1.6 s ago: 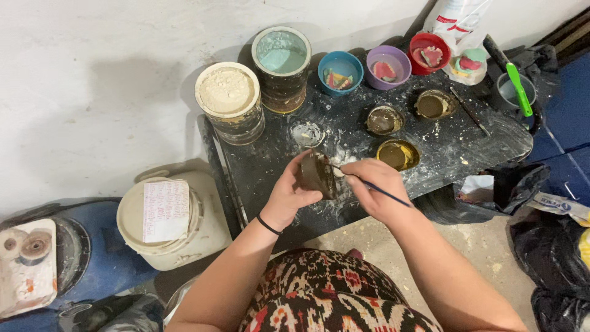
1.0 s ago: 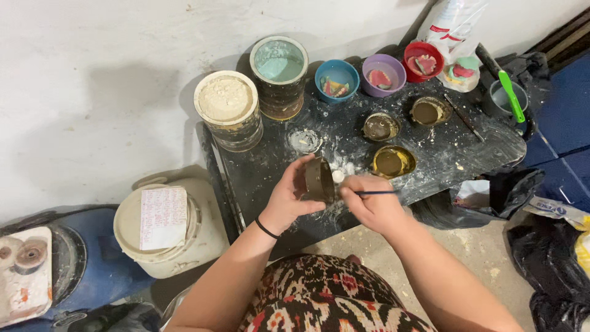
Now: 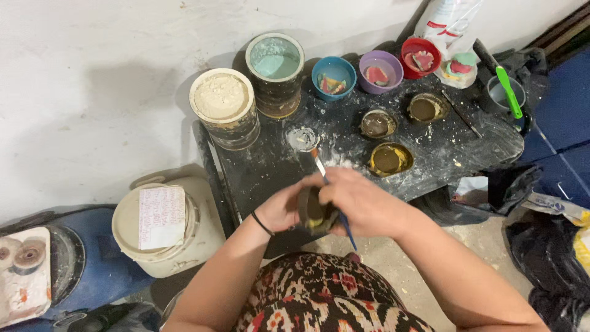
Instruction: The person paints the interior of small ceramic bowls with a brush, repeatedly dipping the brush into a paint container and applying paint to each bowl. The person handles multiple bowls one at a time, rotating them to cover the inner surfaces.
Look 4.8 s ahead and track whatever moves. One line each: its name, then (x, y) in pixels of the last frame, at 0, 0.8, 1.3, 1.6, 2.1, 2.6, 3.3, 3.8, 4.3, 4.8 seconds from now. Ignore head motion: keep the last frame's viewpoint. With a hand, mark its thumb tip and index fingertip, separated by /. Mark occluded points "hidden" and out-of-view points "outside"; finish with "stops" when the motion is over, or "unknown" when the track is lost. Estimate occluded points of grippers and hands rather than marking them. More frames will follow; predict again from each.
blue-handled paintbrush: (334, 198) (363, 174) (362, 183) (363, 187) (368, 191) (368, 190) (361, 183) (369, 190) (356, 183) (334, 217)
dark brown oval bowl: (317, 209) (308, 182) (314, 183) (316, 185) (316, 183) (314, 183) (317, 185) (317, 186) (320, 184) (314, 221)
left hand: (311, 186)/(330, 192) (304, 199)/(302, 176) (317, 203)/(312, 171) (315, 203)/(312, 171) (320, 209)/(312, 166) (319, 210)/(310, 162) (323, 216)/(311, 164) (323, 216)/(312, 167) (330, 214)/(312, 166) (300, 203)/(326, 204)
right hand: (322, 234)/(312, 204) (353, 177)/(349, 176) (342, 186)/(341, 190) (344, 189)/(344, 196) (348, 190)/(345, 194) (352, 187)/(343, 189) (344, 183)/(342, 185) (351, 189)/(348, 187) (327, 223)/(340, 175) (324, 245)/(317, 222)

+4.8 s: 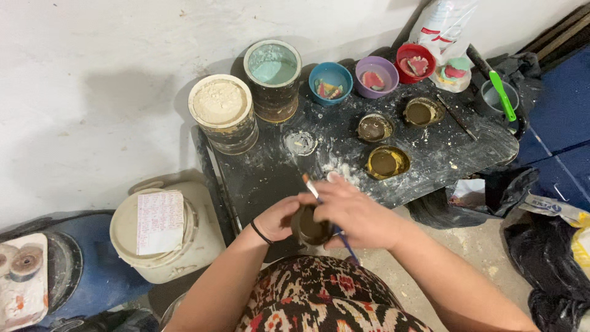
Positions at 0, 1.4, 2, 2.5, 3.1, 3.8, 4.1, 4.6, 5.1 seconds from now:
blue-handled paintbrush: (332, 219) (361, 188) (369, 181) (372, 210) (376, 197) (446, 152) (381, 126) (355, 144) (383, 181)
dark brown oval bowl: (313, 224) (311, 189) (315, 190) (308, 185) (367, 195) (445, 150) stops
small brown bowl with pale residue: (374, 128) (374, 128) (374, 128) (374, 128) (374, 128) (374, 128) (371, 131) (349, 149) (304, 184)
left hand: (299, 206)/(324, 207) (304, 185)/(308, 176) (311, 187)/(315, 174) (297, 190)/(300, 161) (356, 225)/(352, 186) (399, 222)/(400, 207) (395, 223)/(393, 208) (342, 199)/(332, 177) (266, 179)/(313, 163)
right hand: (323, 248)/(315, 225) (340, 192)/(341, 196) (350, 175)/(340, 174) (347, 207)/(342, 212) (361, 232)/(368, 192) (444, 177)/(437, 150) (375, 153)/(375, 130) (348, 175)/(346, 143) (364, 181)/(357, 176)

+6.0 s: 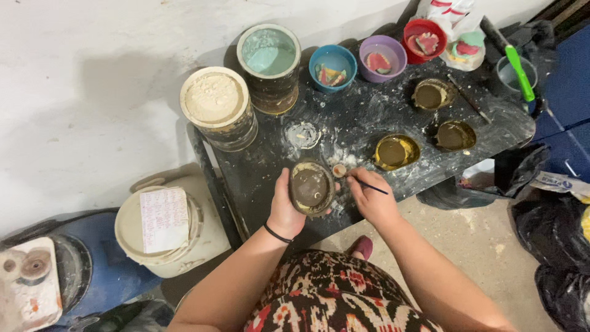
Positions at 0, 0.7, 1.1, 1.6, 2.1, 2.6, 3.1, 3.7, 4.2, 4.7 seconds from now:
blue-handled paintbrush: (363, 184) (370, 204) (372, 225) (380, 218) (383, 210) (384, 222) (381, 179) (399, 188) (368, 195) (358, 201)
small brown bowl with pale residue: (311, 188) (325, 195) (327, 196) (327, 193) (331, 191) (337, 199) (313, 186) (315, 188) (324, 190) (326, 191)
left hand: (291, 174)/(315, 169) (308, 178)/(326, 179) (306, 176)/(328, 180) (305, 174)/(325, 177) (320, 172)/(333, 170) (333, 175)/(332, 175) (296, 170)/(313, 171) (296, 170)/(310, 168) (306, 170)/(322, 173) (309, 173)/(324, 176)
right hand: (350, 182)/(348, 178) (340, 206)/(334, 208) (343, 225)/(335, 226) (355, 217)/(345, 218) (355, 212)/(350, 215) (360, 209)/(354, 203) (369, 179)/(363, 175) (368, 187)/(359, 189) (349, 197)/(351, 206) (337, 208)/(334, 217)

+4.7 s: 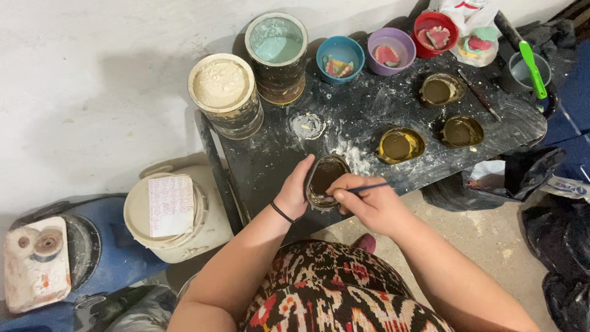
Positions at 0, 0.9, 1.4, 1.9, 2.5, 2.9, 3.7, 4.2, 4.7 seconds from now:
blue-handled paintbrush: (357, 189) (373, 200) (388, 198) (367, 171) (380, 181) (369, 177) (361, 170) (361, 178) (372, 167)
small brown bowl with pale residue: (327, 183) (328, 181) (319, 174) (311, 165) (318, 165) (321, 166) (334, 172) (332, 190) (304, 162)
left hand: (311, 163)/(327, 168) (315, 161)/(316, 157) (301, 163)/(318, 163) (312, 181)/(311, 149) (323, 192)/(310, 147) (329, 197)/(318, 145) (333, 203)/(325, 150) (303, 161)/(350, 169) (284, 166)/(302, 149)
right hand: (335, 196)/(332, 205) (352, 197)/(348, 196) (355, 194)/(349, 193) (355, 171)/(355, 168) (355, 181)/(354, 190) (349, 175)/(348, 184) (330, 205)/(354, 170) (337, 224)/(350, 179) (359, 169)/(355, 167)

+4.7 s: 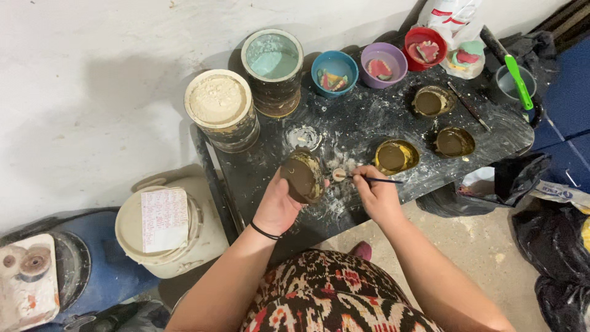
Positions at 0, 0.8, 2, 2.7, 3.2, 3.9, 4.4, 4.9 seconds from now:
blue-handled paintbrush: (370, 179) (373, 181) (385, 197) (364, 186) (356, 199) (365, 180) (370, 184) (375, 180)
small brown bowl with pale residue: (303, 176) (316, 185) (320, 180) (338, 182) (324, 206) (310, 182) (319, 184) (322, 185)
left hand: (284, 181)/(301, 163) (310, 196)/(314, 163) (329, 206)/(312, 157) (325, 205)/(318, 161) (306, 176)/(344, 190) (285, 179)/(309, 170) (300, 179)/(320, 171) (308, 182)/(320, 167)
right hand: (357, 181)/(353, 179) (349, 182)/(349, 188) (365, 196)/(360, 201) (333, 213)/(356, 183) (337, 239)/(341, 198) (353, 181)/(350, 178) (347, 182)/(341, 180) (351, 181)/(350, 187)

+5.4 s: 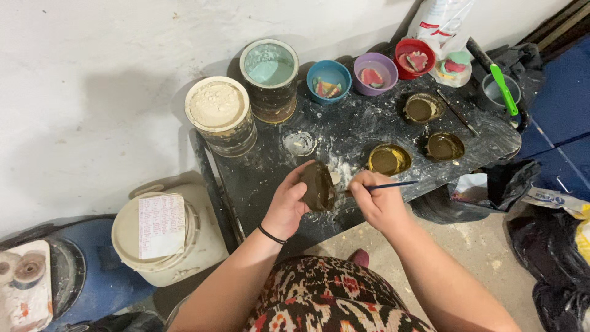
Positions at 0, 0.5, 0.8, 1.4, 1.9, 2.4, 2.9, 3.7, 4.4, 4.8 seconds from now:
blue-handled paintbrush: (376, 187) (374, 192) (365, 185) (359, 189) (376, 127) (379, 121) (423, 108) (415, 178) (358, 195) (357, 193)
small brown bowl with pale residue: (317, 186) (321, 184) (323, 183) (341, 186) (367, 129) stops
brown bowl with cream residue: (423, 108) (423, 108) (423, 108) (423, 108) (423, 108) (423, 108) (418, 111) (341, 197) (309, 197) (311, 194)
left hand: (308, 187)/(314, 166) (318, 198)/(312, 159) (316, 204)/(309, 162) (326, 205)/(322, 167) (332, 211)/(342, 191) (351, 214)/(355, 196) (361, 211)/(363, 192) (305, 181)/(345, 170) (286, 185)/(304, 179) (288, 182)/(311, 178)
right hand: (354, 186)/(353, 197) (354, 191)/(352, 199) (347, 203)/(348, 183) (341, 217)/(352, 185) (379, 153)/(370, 129) (387, 140)/(381, 130) (422, 134)/(417, 109) (416, 189)/(412, 170) (349, 194)/(344, 190) (348, 193)/(344, 189)

